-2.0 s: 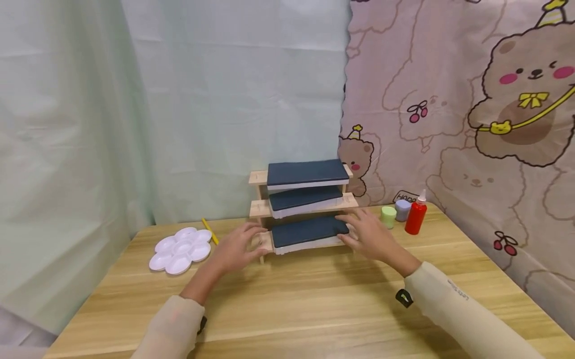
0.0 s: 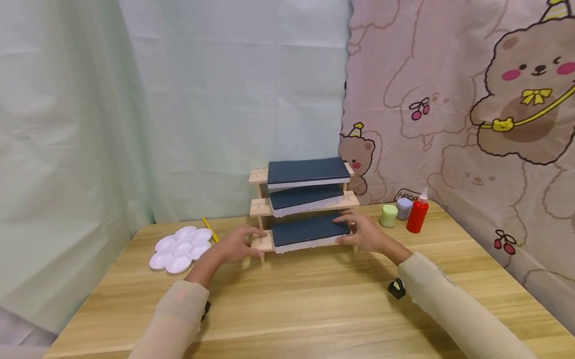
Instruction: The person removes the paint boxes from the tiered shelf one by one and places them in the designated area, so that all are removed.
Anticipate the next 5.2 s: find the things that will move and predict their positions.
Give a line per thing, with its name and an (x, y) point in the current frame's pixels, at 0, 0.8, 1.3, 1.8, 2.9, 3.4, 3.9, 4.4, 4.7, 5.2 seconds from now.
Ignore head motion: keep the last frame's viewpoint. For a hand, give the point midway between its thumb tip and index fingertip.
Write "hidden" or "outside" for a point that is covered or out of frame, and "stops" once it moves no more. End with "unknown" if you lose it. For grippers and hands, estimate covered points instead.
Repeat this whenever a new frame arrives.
dark blue flat paint box: (308, 172) (308, 172) (308, 172) (309, 172) (311, 171) (312, 172) (312, 175) (314, 175) (315, 178) (316, 184)
right hand: (324, 232) (335, 211) (336, 186) (330, 180) (331, 175) (332, 178) (333, 181) (335, 183) (336, 187) (338, 193)

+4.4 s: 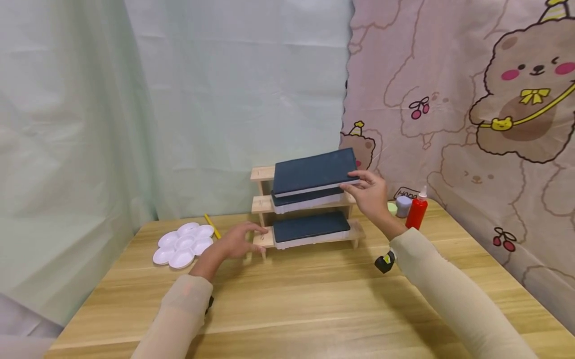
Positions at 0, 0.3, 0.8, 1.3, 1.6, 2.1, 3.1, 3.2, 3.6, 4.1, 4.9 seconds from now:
dark blue flat paint box: (315, 173) (316, 175) (316, 181) (318, 187) (318, 193) (316, 205) (315, 225) (315, 229) (317, 244) (317, 255) (318, 270)
right hand: (335, 180) (336, 184) (338, 190) (342, 196) (344, 204) (344, 215) (346, 236) (347, 238) (349, 250) (346, 261) (344, 271)

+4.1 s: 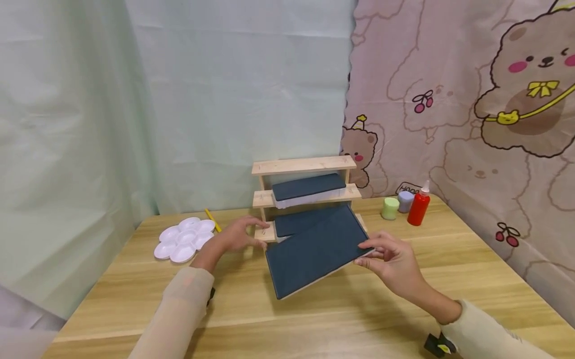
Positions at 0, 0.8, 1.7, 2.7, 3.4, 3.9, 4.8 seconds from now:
dark blue flat paint box: (320, 251) (322, 267) (317, 274) (310, 271) (308, 267) stops
right hand: (349, 257) (347, 268) (342, 275) (336, 279) stops

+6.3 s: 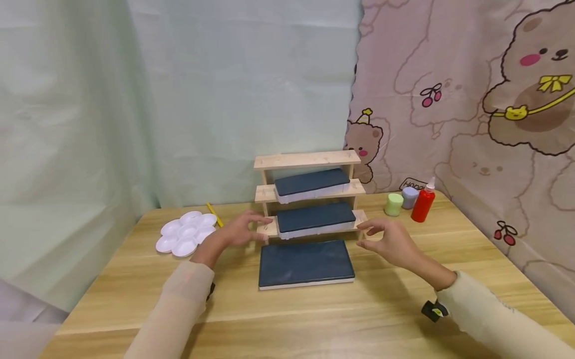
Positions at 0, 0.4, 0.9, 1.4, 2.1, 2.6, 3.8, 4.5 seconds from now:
right hand: (348, 238) (350, 231) (347, 224) (340, 222) (336, 218) (333, 217) (326, 220) (324, 220)

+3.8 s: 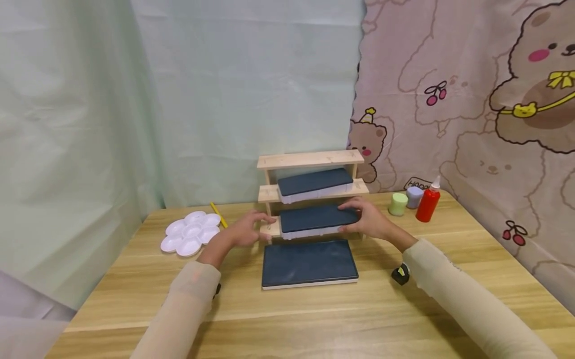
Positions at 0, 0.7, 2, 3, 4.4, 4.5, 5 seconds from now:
right hand: (329, 220) (327, 221) (330, 222) (331, 222) (329, 186) stops

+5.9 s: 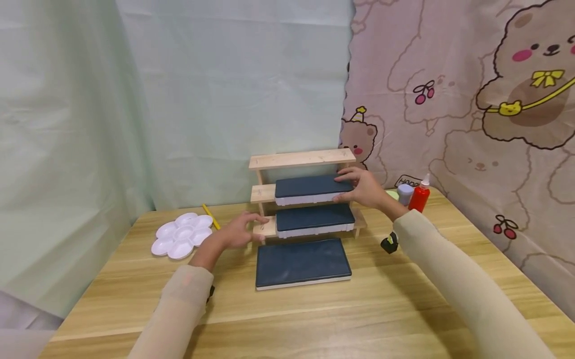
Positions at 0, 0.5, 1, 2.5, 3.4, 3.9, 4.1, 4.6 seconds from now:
dark blue lidded paint box with white base: (314, 188) (321, 189) (327, 189) (363, 203) (380, 219) (389, 229) (391, 231) (393, 237)
right hand: (325, 190) (331, 190) (340, 188) (381, 202) (399, 219) (406, 227) (409, 229) (409, 234)

